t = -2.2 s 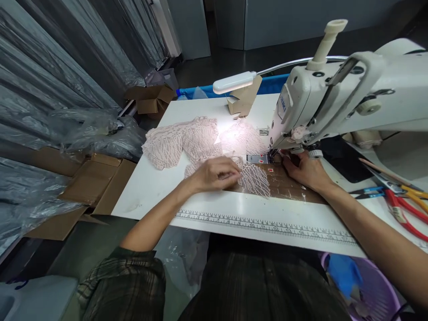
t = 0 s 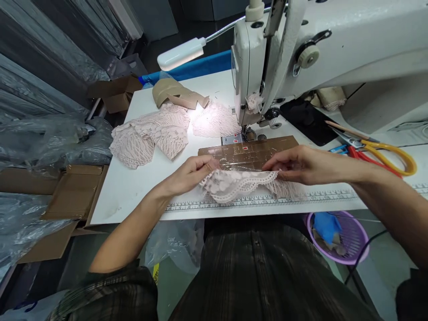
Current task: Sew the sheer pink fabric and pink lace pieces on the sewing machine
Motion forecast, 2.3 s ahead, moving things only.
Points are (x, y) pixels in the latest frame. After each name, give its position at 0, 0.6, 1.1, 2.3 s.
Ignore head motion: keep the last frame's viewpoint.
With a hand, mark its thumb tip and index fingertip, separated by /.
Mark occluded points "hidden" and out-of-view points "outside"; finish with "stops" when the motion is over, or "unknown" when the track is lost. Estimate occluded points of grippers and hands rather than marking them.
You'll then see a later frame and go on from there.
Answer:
pink lace piece with sheer lining: (246, 185) (247, 167) (245, 186) (227, 168)
left hand: (222, 164)/(220, 176) (239, 170)/(233, 162) (225, 171)/(220, 182) (220, 144)/(228, 151)

